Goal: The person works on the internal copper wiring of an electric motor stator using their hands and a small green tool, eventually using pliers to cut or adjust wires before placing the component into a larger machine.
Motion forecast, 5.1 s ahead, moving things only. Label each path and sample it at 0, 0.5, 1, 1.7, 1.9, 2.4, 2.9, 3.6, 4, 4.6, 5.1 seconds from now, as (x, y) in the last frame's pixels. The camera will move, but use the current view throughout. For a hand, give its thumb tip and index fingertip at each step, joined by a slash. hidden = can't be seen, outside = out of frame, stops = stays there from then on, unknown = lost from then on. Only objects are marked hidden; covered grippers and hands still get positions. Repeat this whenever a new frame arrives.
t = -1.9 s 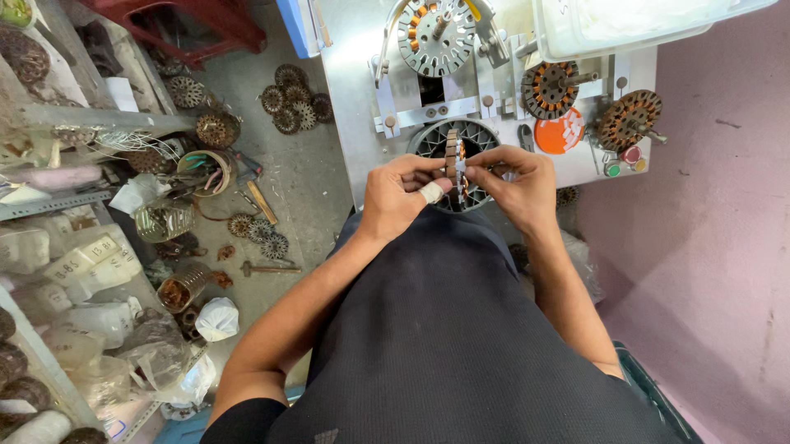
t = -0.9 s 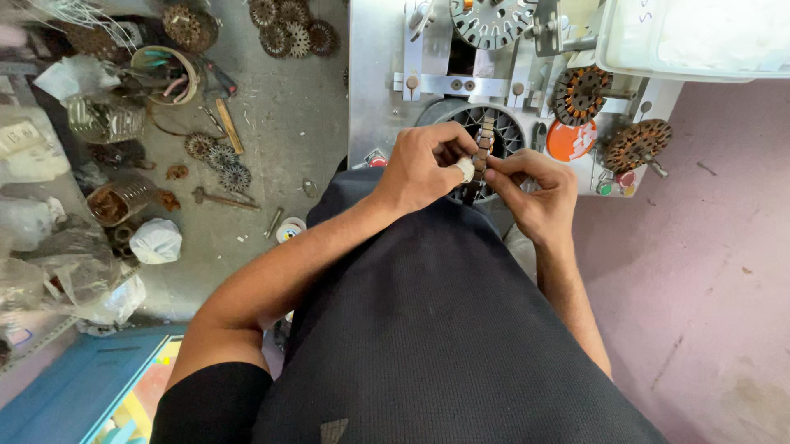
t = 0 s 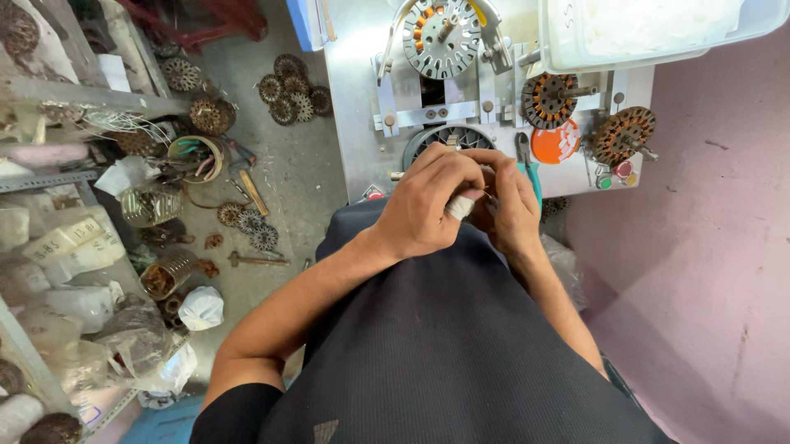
copper-wound motor stator with white slot insulation: (461, 168) (461, 168) (461, 168) (458, 181) (457, 176) (462, 174) (463, 179) (455, 175) (445, 164) (449, 165) (452, 174)
left hand: (474, 189)/(473, 185) (468, 180)/(467, 171) (452, 187)/(456, 185) (463, 223)/(465, 146) (467, 216)/(466, 144) (455, 200)/(461, 146) (447, 183)/(451, 177) (443, 184)/(447, 175) (444, 187)/(445, 174) (450, 187)/(449, 173) (446, 180)/(451, 178)
right hand: (511, 161)/(467, 158) (481, 184)/(486, 174) (468, 188)/(475, 183) (472, 164)/(474, 156) (472, 173)/(470, 162) (471, 179)/(474, 172) (471, 184)/(475, 178) (470, 184)/(468, 174) (472, 185)/(464, 173) (473, 178)/(475, 173) (474, 174)/(475, 171)

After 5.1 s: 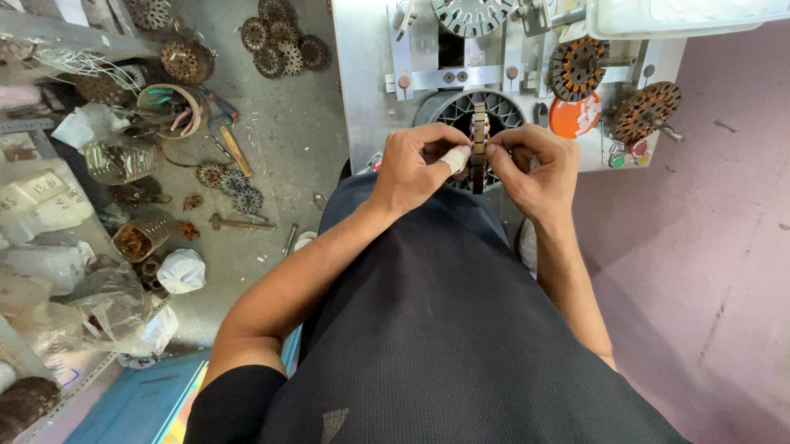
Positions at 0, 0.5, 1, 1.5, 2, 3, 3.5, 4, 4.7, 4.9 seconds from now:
copper-wound motor stator with white slot insulation: (479, 146) (479, 154) (537, 167) (537, 167) (537, 167) (491, 119) (474, 132) (483, 139) (483, 151) (479, 150)
left hand: (464, 152)/(469, 150) (469, 155)/(467, 132) (505, 174)/(509, 164) (480, 149)/(485, 141) (487, 154)/(493, 144) (481, 193)/(473, 81) (479, 194)/(473, 95) (474, 180)/(453, 141) (457, 157)/(460, 149) (455, 157)/(459, 150)
right hand: (494, 146)/(496, 143) (528, 125)/(510, 118) (559, 151)/(516, 142) (552, 170)/(539, 172) (502, 157)/(503, 152) (485, 132)/(490, 115) (478, 153)/(478, 139) (482, 155)/(485, 144) (492, 156)/(499, 148) (487, 156)/(493, 149)

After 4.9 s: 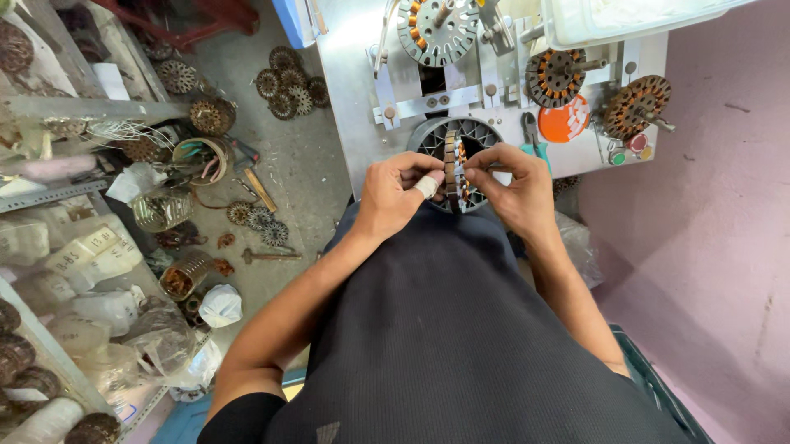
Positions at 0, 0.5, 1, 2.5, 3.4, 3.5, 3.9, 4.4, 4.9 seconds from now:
left hand: (438, 176)/(442, 168) (440, 175)/(442, 164) (473, 209)/(481, 179) (432, 188)/(443, 177) (466, 211)/(460, 133) (464, 220)/(459, 138) (440, 180)/(439, 167) (440, 175)/(442, 165) (480, 216)/(486, 196)
right hand: (469, 171)/(474, 164) (468, 174)/(469, 165) (524, 144)/(464, 154) (463, 177)/(465, 155) (467, 167)/(471, 161) (465, 169)/(470, 161) (470, 171)/(472, 163) (469, 175)/(466, 166) (526, 132)/(463, 151)

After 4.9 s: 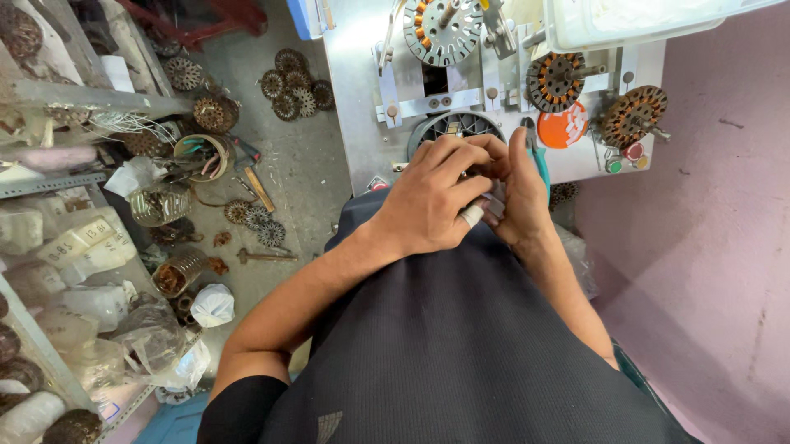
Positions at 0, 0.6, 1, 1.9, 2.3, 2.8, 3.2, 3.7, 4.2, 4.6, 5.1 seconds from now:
copper-wound motor stator with white slot insulation: (453, 133) (453, 133) (453, 133) (458, 171) (459, 158) (463, 156) (463, 156) (463, 156) (459, 162) (458, 158) (458, 152)
left hand: (480, 207)/(486, 187) (463, 178)/(463, 166) (453, 183)/(453, 178) (472, 216)/(463, 130) (448, 174)/(442, 134) (463, 196)/(464, 182) (456, 188)/(461, 177) (452, 191)/(453, 185) (451, 177)/(446, 158) (445, 166)/(443, 152) (444, 161)/(442, 151)
right hand: (527, 127)/(464, 145) (483, 178)/(489, 172) (466, 183)/(472, 179) (468, 165)/(467, 155) (466, 176)/(470, 155) (477, 181)/(483, 171) (474, 196)/(476, 182) (470, 187)/(475, 181) (469, 168)/(473, 155) (464, 161)/(463, 154) (461, 166)/(459, 152)

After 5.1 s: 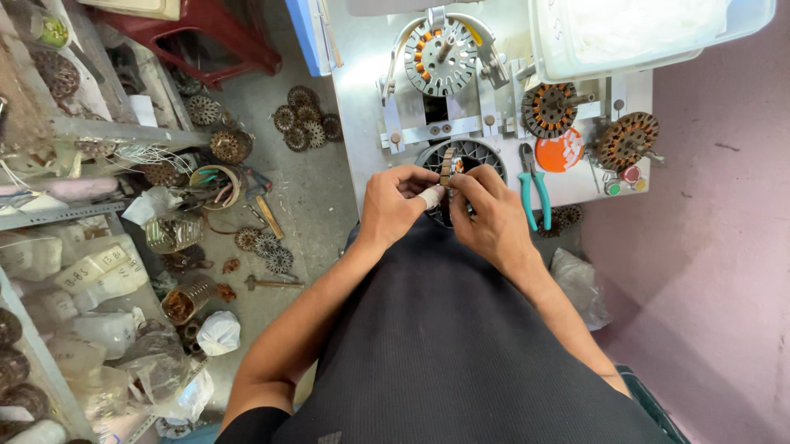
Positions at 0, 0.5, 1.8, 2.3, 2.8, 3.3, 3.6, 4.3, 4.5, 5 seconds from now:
left hand: (440, 189)/(437, 179) (439, 191)/(434, 182) (435, 195)/(435, 177) (476, 223)/(482, 214) (458, 199)/(466, 178) (446, 185)/(449, 169) (457, 194)/(456, 187) (452, 209)/(456, 199) (450, 203)/(451, 191) (474, 228)/(472, 134)
right hand: (455, 193)/(452, 181) (459, 201)/(468, 172) (470, 185)/(457, 177) (522, 178)/(466, 155) (476, 194)/(480, 190) (475, 202)/(478, 191) (475, 192)/(477, 185) (465, 199)/(473, 194) (463, 195)/(471, 189) (471, 172)/(473, 157)

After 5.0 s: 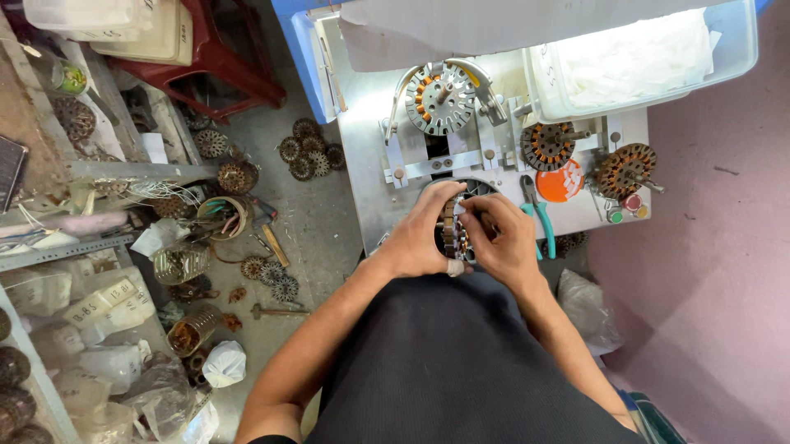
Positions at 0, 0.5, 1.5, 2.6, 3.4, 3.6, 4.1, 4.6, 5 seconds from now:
copper-wound motor stator with white slot insulation: (453, 229) (453, 221) (459, 224) (458, 213) (458, 213) (458, 213) (458, 213) (461, 228) (463, 226)
left hand: (470, 269)/(464, 183) (465, 252)/(464, 190) (446, 233)/(445, 222) (463, 246)/(467, 233) (447, 240)/(456, 233) (460, 242)/(456, 230) (459, 246)/(458, 243) (472, 272)/(467, 185) (479, 269)/(468, 190)
right hand: (466, 217)/(467, 203) (464, 222)/(461, 209) (465, 230)/(470, 224) (501, 216)/(474, 196) (475, 241)/(480, 236) (475, 242)/(480, 235) (469, 248)/(475, 236) (476, 221)/(480, 210) (476, 222)/(476, 215)

